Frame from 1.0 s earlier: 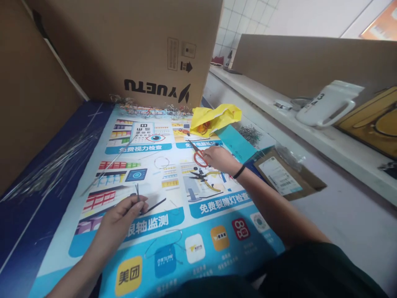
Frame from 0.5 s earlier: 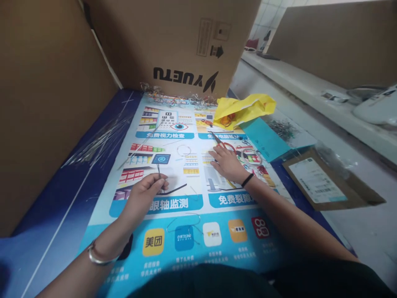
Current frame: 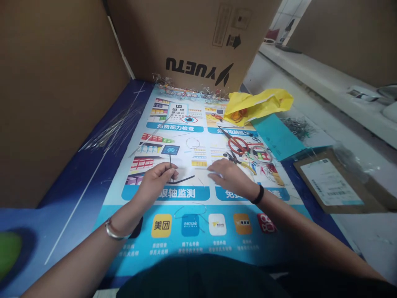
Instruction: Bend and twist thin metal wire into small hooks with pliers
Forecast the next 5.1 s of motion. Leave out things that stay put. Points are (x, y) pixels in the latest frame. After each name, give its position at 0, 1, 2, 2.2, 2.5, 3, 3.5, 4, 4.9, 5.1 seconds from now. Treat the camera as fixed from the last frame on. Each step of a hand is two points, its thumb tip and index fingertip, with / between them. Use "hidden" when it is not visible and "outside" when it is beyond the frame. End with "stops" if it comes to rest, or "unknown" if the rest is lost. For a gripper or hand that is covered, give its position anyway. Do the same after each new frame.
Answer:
bundle of short wires: (171, 162) (157, 158) (164, 160) (161, 159) (161, 160) (165, 160) (167, 159) (167, 159) (136, 148) (143, 149)
left hand: (174, 169)/(177, 169) (164, 163)/(167, 161) (170, 167)/(173, 167) (168, 165)/(170, 164) (167, 166)/(170, 166) (170, 167)/(172, 167) (171, 167)/(173, 167) (171, 167)/(173, 168) (145, 153)/(147, 148) (149, 152)/(151, 149)
right hand: (210, 174)/(208, 169) (177, 208)/(168, 194) (192, 179)/(188, 180) (180, 186)/(183, 188) (172, 188)/(175, 188) (249, 175)/(248, 179) (209, 175)/(199, 172) (201, 184)/(191, 181) (199, 182)/(193, 178) (194, 190)/(190, 181)

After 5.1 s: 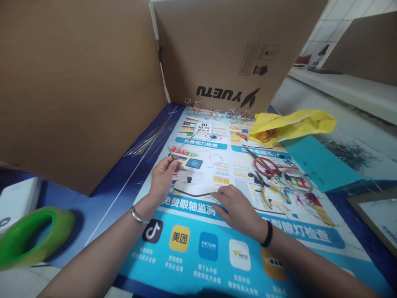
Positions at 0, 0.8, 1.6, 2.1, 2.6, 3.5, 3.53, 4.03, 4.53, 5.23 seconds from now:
bundle of short wires: (174, 158) (203, 186) (212, 185) (199, 187) (199, 187) hidden hidden hidden hidden hidden
bundle of long thin wires: (187, 142) (187, 142) (187, 142) (187, 142) (187, 138) (196, 129) (197, 127) (209, 125) (225, 137) (213, 135)
left hand: (177, 162)/(179, 159) (199, 190)/(203, 189) (204, 191)/(211, 191) (193, 176)/(196, 178) (175, 156)/(175, 155) (194, 152)/(195, 153) (197, 152)/(197, 153) (211, 161)/(212, 162) (214, 169)/(217, 169) (207, 163)/(210, 165)
right hand: (215, 206)/(211, 197) (214, 209)/(210, 209) (221, 192)/(218, 191) (221, 192)/(217, 194) (217, 192)/(216, 197) (221, 182)/(219, 185) (221, 180)/(219, 183) (216, 177)/(216, 180) stops

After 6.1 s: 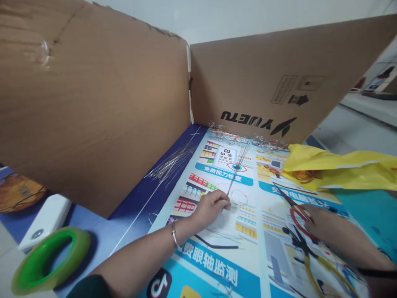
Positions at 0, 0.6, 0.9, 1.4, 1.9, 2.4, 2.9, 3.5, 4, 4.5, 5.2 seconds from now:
red-handled scissors: (297, 211) (303, 202) (275, 222) (265, 234) (265, 237) (262, 237) (252, 226) (253, 227) (253, 227) (264, 224) (308, 213)
bundle of long thin wires: (236, 172) (232, 178) (235, 186) (248, 201) (248, 206) (251, 202) (244, 201) stops
left hand: (225, 202)/(229, 206) (233, 206)/(231, 205) (234, 213)/(232, 213) (238, 227)/(239, 228) (239, 232)/(241, 234) (237, 230)/(239, 231) (232, 226)/(235, 224) (232, 224)/(235, 224) (230, 224)/(234, 223) (227, 221)/(230, 225) (227, 236)/(229, 243)
right hand: (308, 216)/(300, 215) (301, 206)/(298, 193) (267, 224)/(260, 214) (257, 238)/(257, 238) (257, 240)/(258, 243) (253, 242)/(252, 242) (250, 237)/(245, 236) (248, 236)/(248, 235) (245, 234)/(254, 236) (256, 225)/(261, 236) (295, 211)/(299, 219)

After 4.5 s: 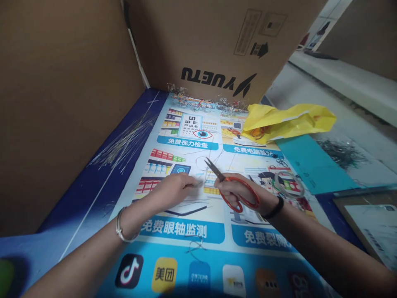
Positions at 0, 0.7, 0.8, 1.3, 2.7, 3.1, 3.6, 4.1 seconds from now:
red-handled scissors: (228, 183) (263, 164) (262, 164) (255, 173) (275, 160) (312, 149) (331, 151) (326, 153)
bundle of long thin wires: (210, 166) (210, 166) (210, 166) (210, 166) (210, 166) (210, 166) (211, 167) (235, 163)
left hand: (195, 189)/(199, 191) (197, 202)/(199, 206) (195, 201)/(197, 206) (194, 195)/(194, 200) (211, 151)/(207, 152) (206, 144)/(202, 145) (225, 160)/(215, 161) (233, 183)/(226, 171)
right hand: (221, 185)/(226, 193) (253, 165)/(256, 170) (253, 166)/(256, 172) (248, 172)/(246, 171) (275, 154)/(260, 155) (309, 144)/(295, 145) (322, 148)/(311, 156) (320, 149)/(302, 145)

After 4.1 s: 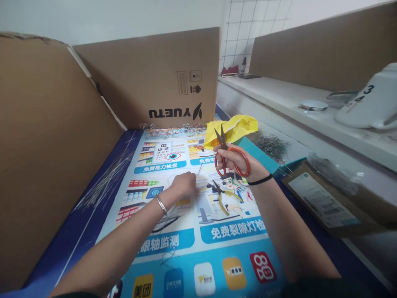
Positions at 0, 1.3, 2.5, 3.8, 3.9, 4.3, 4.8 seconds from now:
red-handled scissors: (226, 152) (225, 153) (222, 154) (220, 155) (219, 153) (210, 158) (180, 159)
bundle of long thin wires: (198, 174) (196, 180) (196, 175) (198, 180) (197, 175) (183, 166) (171, 168)
left hand: (198, 191)/(194, 183) (193, 177)/(193, 179) (206, 195)/(193, 185) (191, 188)/(193, 187) (188, 184)/(190, 184) (177, 180)/(179, 182) (176, 180)/(174, 185)
right hand: (220, 151)/(215, 151) (218, 154)/(216, 159) (217, 154)/(213, 154) (214, 155)/(210, 156) (215, 154)/(211, 155) (200, 163)/(202, 156) (170, 172)/(168, 163)

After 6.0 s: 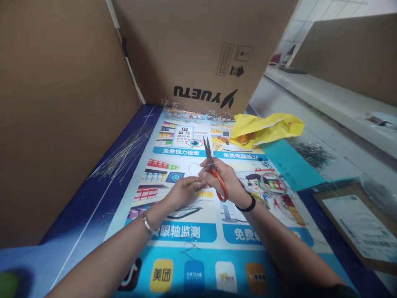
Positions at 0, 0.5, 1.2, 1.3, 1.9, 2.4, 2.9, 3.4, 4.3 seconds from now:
red-handled scissors: (212, 167) (214, 169) (293, 141) (279, 144) (229, 165) (326, 140) (226, 162) (211, 175) (208, 178)
bundle of long thin wires: (205, 180) (205, 183) (209, 170) (208, 167) (209, 168) (203, 165) (206, 170) (204, 181) (201, 181)
left hand: (204, 183)/(208, 185) (204, 186)/(206, 190) (203, 185)/(206, 193) (202, 184)/(206, 191) (202, 185)/(206, 191) (200, 184)/(205, 189) (202, 185)/(204, 190) (206, 195)/(208, 201) (202, 192)/(205, 193)
right hand: (203, 174)/(202, 167) (204, 173)/(203, 166) (269, 139)/(274, 133) (256, 145)/(259, 138) (215, 173)/(216, 163) (318, 143)/(319, 137) (218, 171)/(215, 160) (204, 189)/(200, 174) (197, 187)/(199, 176)

